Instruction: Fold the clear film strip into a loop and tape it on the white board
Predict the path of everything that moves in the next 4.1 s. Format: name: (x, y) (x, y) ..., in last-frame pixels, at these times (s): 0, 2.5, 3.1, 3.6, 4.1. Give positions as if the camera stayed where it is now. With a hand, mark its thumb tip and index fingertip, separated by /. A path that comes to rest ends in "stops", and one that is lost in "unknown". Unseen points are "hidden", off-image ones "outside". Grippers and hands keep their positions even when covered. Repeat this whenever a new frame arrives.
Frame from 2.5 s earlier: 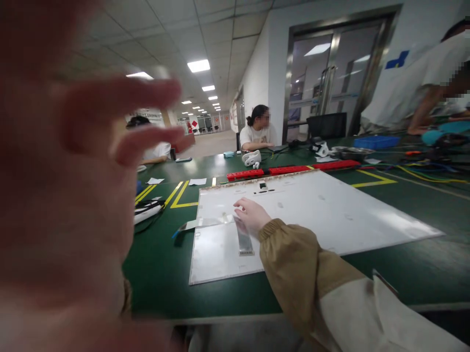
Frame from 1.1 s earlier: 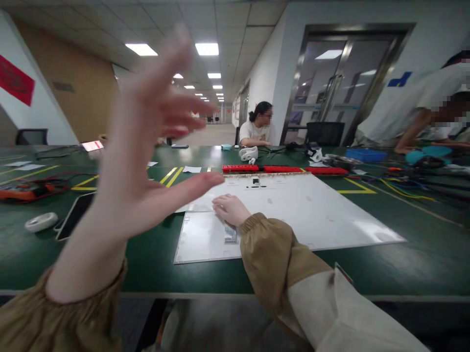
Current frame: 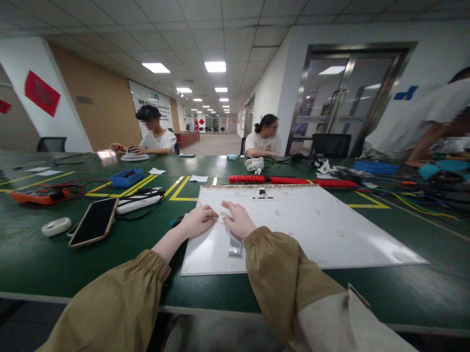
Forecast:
silvery film strip with blue tip: (222, 216) (230, 195) (240, 195) (279, 208) (282, 216)
left hand: (215, 219)/(219, 219) (199, 204)/(197, 203) (199, 196)/(199, 196) (232, 191)/(231, 196) (230, 195)/(228, 201)
right hand: (226, 218)/(221, 203) (246, 195)/(246, 190) (254, 202)/(254, 198) (241, 196)/(239, 202) (237, 202)/(238, 207)

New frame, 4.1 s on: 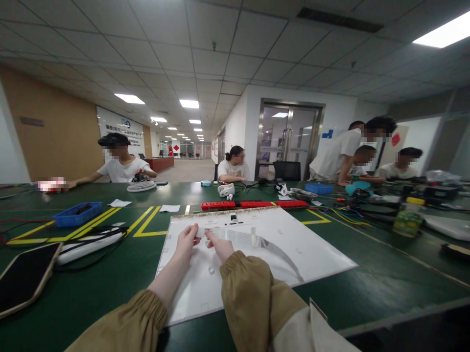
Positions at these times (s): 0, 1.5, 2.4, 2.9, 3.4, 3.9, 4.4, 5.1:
right hand: (206, 231)/(208, 236) (204, 235)/(203, 251) (206, 233)/(206, 249) (208, 228)/(210, 241) (209, 227)/(209, 243) (214, 229)/(209, 243) (215, 229)/(209, 247) (207, 236)/(204, 240)

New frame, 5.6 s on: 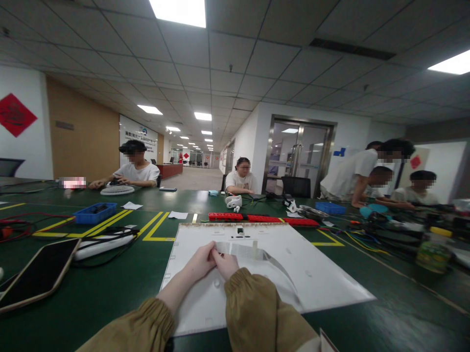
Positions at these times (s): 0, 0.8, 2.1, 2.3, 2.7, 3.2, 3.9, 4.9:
left hand: (215, 260)/(216, 256) (211, 249)/(211, 254) (216, 247)/(215, 253) (217, 247)/(215, 253) (214, 248)/(213, 253) (213, 249)/(212, 254) stops
right hand: (213, 249)/(210, 255) (215, 249)/(212, 249) (217, 248)/(218, 247) (217, 248)/(217, 247) (218, 248)/(217, 247) (217, 250)/(214, 247) stops

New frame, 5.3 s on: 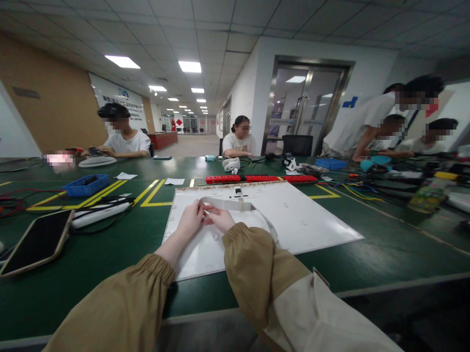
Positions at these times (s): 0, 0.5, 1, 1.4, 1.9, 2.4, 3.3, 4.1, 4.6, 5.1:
silvery film strip with blue tip: (239, 205) (243, 199) (240, 198) (235, 196) (227, 188) (224, 190) (215, 201) (211, 204) stops
left hand: (203, 207)/(204, 210) (209, 205)/(209, 212) (206, 205)/(206, 214) (203, 205)/(202, 216) (197, 204)/(196, 214) (197, 206)/(191, 212) (211, 207)/(215, 205) (209, 205)/(210, 206) stops
right hand: (205, 216)/(202, 210) (211, 208)/(209, 210) (214, 204)/(213, 207) (209, 205)/(211, 203) (243, 187)/(245, 186) (240, 186)/(241, 186) (224, 198)/(224, 204) (215, 203)/(214, 206) (214, 204)/(212, 206) (214, 208)/(213, 209)

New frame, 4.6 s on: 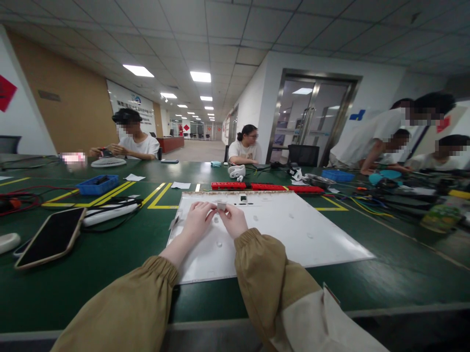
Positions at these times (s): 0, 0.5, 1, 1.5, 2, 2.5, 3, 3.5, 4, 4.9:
left hand: (215, 211)/(217, 210) (215, 210)/(216, 212) (212, 208)/(214, 209) (215, 209)/(215, 212) (213, 206)/(213, 210) (209, 206)/(211, 210) (207, 207)/(208, 212) (195, 204)/(192, 199) (197, 202)/(192, 197) (196, 206)/(200, 204)
right hand: (220, 210)/(218, 213) (219, 214)/(219, 216) (224, 208)/(223, 210) (224, 208)/(224, 212) (223, 208)/(223, 210) (231, 203)/(230, 206) (239, 198)/(238, 202) (242, 197)/(241, 201) (238, 199)/(239, 203) (234, 210)/(229, 208)

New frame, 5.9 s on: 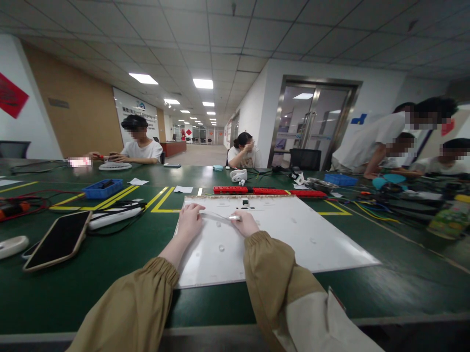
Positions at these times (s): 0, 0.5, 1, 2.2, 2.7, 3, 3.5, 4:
left hand: (198, 215)/(205, 210) (214, 224)/(219, 221) (215, 224)/(219, 222) (228, 222)/(229, 222) (227, 221)/(228, 222) (227, 221)/(228, 224) (220, 226)/(225, 231) (219, 226)/(225, 230)
right hand: (233, 220)/(230, 220) (232, 225)/(228, 223) (227, 226)/(225, 216) (229, 227)/(229, 209) (227, 225)/(227, 212) stops

